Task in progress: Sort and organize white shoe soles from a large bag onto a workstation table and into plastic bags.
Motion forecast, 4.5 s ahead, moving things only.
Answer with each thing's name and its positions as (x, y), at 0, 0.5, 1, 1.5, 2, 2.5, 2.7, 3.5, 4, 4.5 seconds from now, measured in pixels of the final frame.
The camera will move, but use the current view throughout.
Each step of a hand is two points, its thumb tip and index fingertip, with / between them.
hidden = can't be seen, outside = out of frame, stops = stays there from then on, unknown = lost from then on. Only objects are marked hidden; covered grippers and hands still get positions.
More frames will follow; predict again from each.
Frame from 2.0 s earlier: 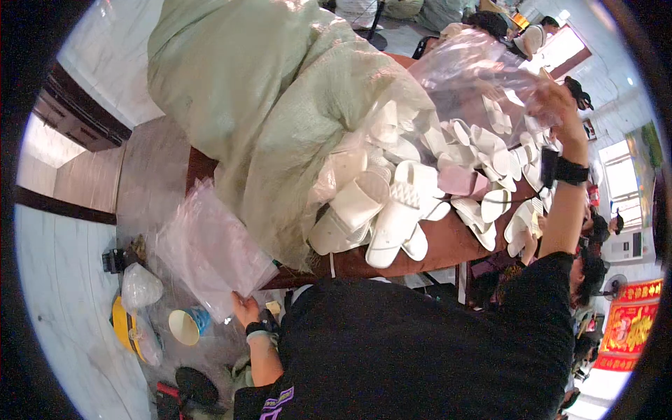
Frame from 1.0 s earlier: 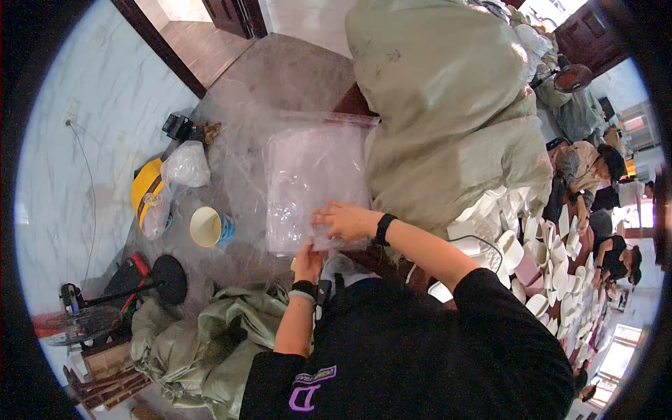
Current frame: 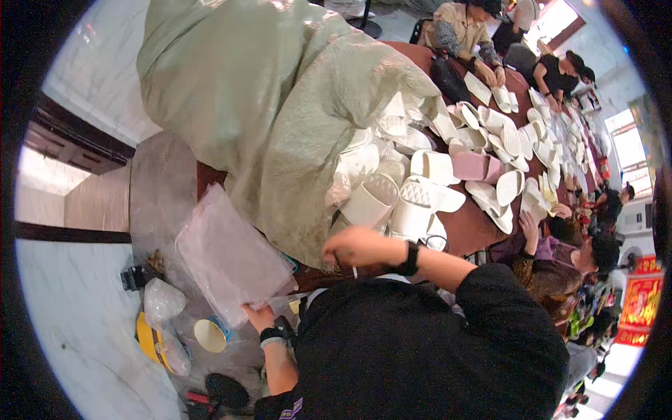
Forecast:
stack of clear plastic bags: (233, 255) (222, 267) (223, 270) (226, 260) (228, 262) (226, 259) (226, 260) (224, 261) (229, 254) (223, 259)
large green woven sack: (268, 105) (268, 105) (257, 103) (282, 119) (249, 89) (242, 119) stops
clear plastic bag: hidden hidden hidden hidden (392, 167) (392, 167) (397, 176) (402, 108) outside (207, 243)
right hand: (335, 264)/(329, 254) (373, 255)/(356, 244) (331, 189)/(328, 179) (412, 175)/(418, 158) (212, 160)/(231, 113) (382, 201)/(378, 180) (408, 236)/(409, 215) (463, 56)/(456, 52) (221, 103)/(191, 102) (252, 296)/(252, 295)

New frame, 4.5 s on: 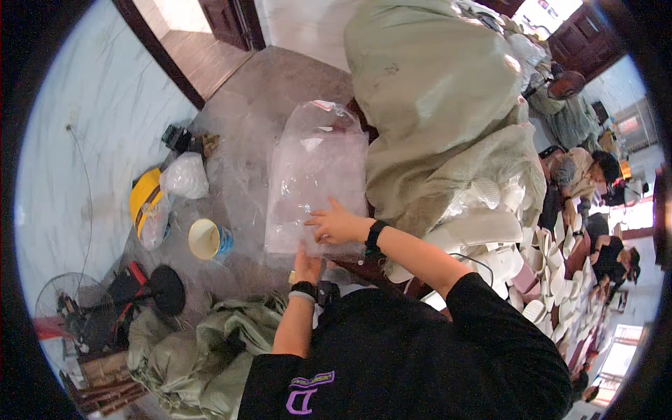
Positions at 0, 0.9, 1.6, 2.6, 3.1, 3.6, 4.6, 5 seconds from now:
clear plastic bag: (318, 168) (320, 183) hidden hidden hidden hidden hidden hidden
left hand: (301, 240)/(311, 234) (276, 243)/(264, 238) (280, 255)/(281, 255) (321, 126)/(307, 115) (345, 192)/(346, 184) (329, 132)/(332, 132) (282, 192)/(252, 174) (290, 210)/(274, 203)
right hand: (324, 241)/(324, 240) (329, 246)/(321, 243) (344, 235)/(335, 232) (367, 257)/(363, 255) (361, 258)/(360, 258) (360, 260)/(359, 259) (362, 267)/(351, 259) (349, 205)/(369, 192)

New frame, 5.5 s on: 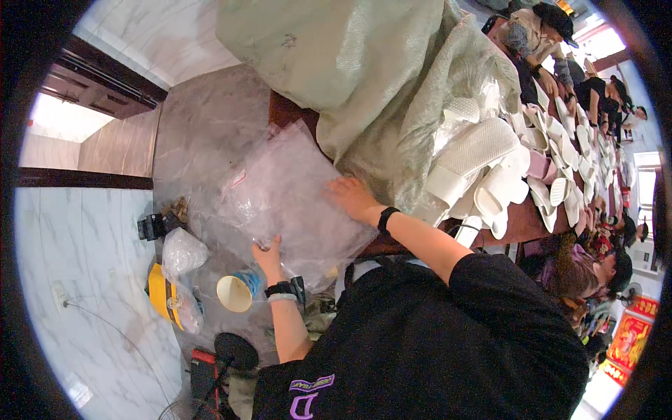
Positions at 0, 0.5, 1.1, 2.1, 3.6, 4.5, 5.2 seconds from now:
stack of clear plastic bags: (294, 199) (296, 206) (293, 209) (305, 218) (300, 208) (287, 207) (291, 213)
clear plastic bag: hidden hidden hidden (501, 88) (298, 202) hidden hidden
left hand: (278, 236)/(265, 238) (289, 264)/(289, 263) (306, 262)/(309, 257) (309, 271)/(313, 267) (295, 269)/(305, 252) (301, 269)/(289, 262) (301, 275)/(294, 268)
right hand: (342, 198)/(327, 186) (335, 202)/(315, 180) (344, 224)/(331, 203) (519, 45)/(512, 37) (324, 263)/(315, 262) (431, 153)/(436, 130) (547, 53)/(540, 47)

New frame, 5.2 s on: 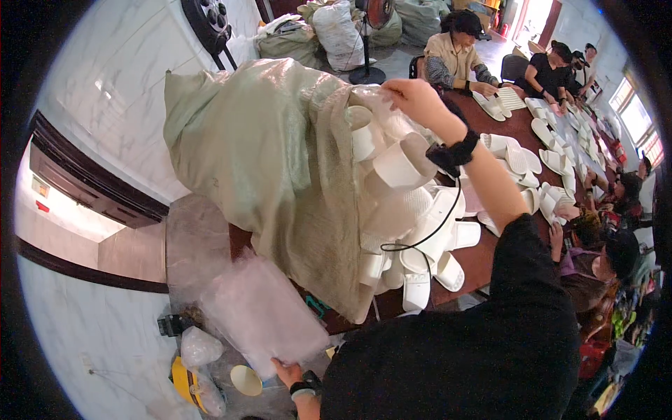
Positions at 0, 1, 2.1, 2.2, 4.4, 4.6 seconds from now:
stack of clear plastic bags: (262, 313) (264, 314) (264, 303) (266, 304) (251, 326) (262, 310)
clear plastic bag: (391, 147) (368, 196) (243, 308) (245, 309) hidden hidden
clear plastic bag: hidden hidden hidden hidden (395, 149) (438, 134)
left hand: (279, 361)/(275, 357) (278, 357)/(280, 353) (286, 350)/(286, 343) (283, 351)/(287, 343) (275, 366)/(277, 359) (275, 352)/(278, 346)
right hand: (383, 94)/(378, 92) (401, 204)/(391, 197) (277, 353)/(262, 351) (279, 354)/(264, 353) (390, 104)/(396, 106) (400, 73)/(406, 79)

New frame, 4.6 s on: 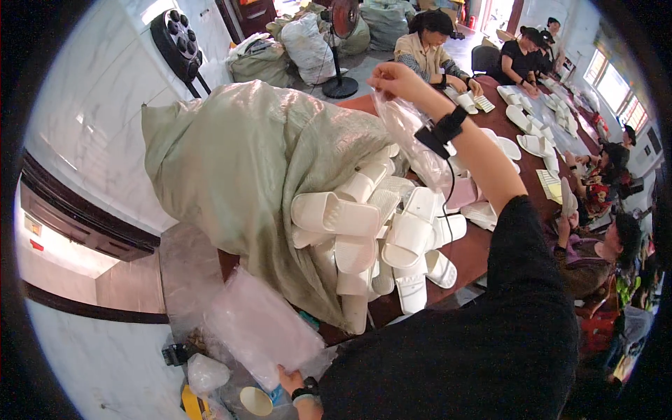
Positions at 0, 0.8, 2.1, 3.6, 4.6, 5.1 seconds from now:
clear plastic bag: (412, 136) (387, 150) (177, 166) (267, 331) hidden hidden
white slipper: hidden hidden hidden hidden (367, 176) (406, 218)
right hand: (368, 82)/(375, 86) (412, 131)/(416, 113) (184, 175)/(146, 155) (258, 342)/(246, 336) (349, 168)/(344, 160) (419, 180)/(430, 193)

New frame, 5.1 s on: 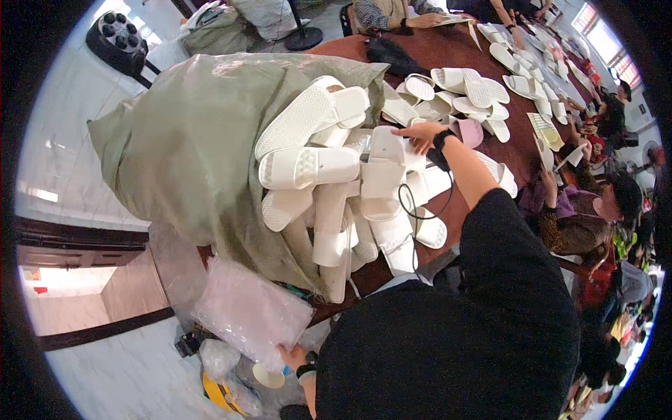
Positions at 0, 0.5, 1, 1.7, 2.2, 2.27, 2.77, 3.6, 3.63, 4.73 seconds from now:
stack of clear plastic bags: (252, 312) (250, 304) (249, 310) (252, 306) (254, 296) (254, 295) (252, 295) (254, 293) (254, 289) (252, 296)
clear plastic bag: hidden (373, 142) (376, 170) (380, 102) (275, 98) (265, 107) (269, 100) (169, 100) (157, 120) (224, 318)
white slipper: (383, 173) (362, 203) hidden hidden hidden hidden hidden hidden hidden hidden
left hand: (286, 344)/(284, 339) (274, 339)/(282, 336) (272, 342)/(275, 335) (281, 338)/(285, 332) (279, 334)/(282, 326) (282, 334)/(283, 327) (277, 332)/(279, 324) (292, 332)/(287, 328) (289, 331)/(286, 327) (279, 342)/(286, 325)
right hand: (394, 130)/(409, 142) (378, 192)/(392, 200) (379, 137)/(389, 131) (321, 62)/(320, 39) (268, 35)/(261, 25) (269, 56)/(263, 45) (217, 12)/(216, 7) unknown

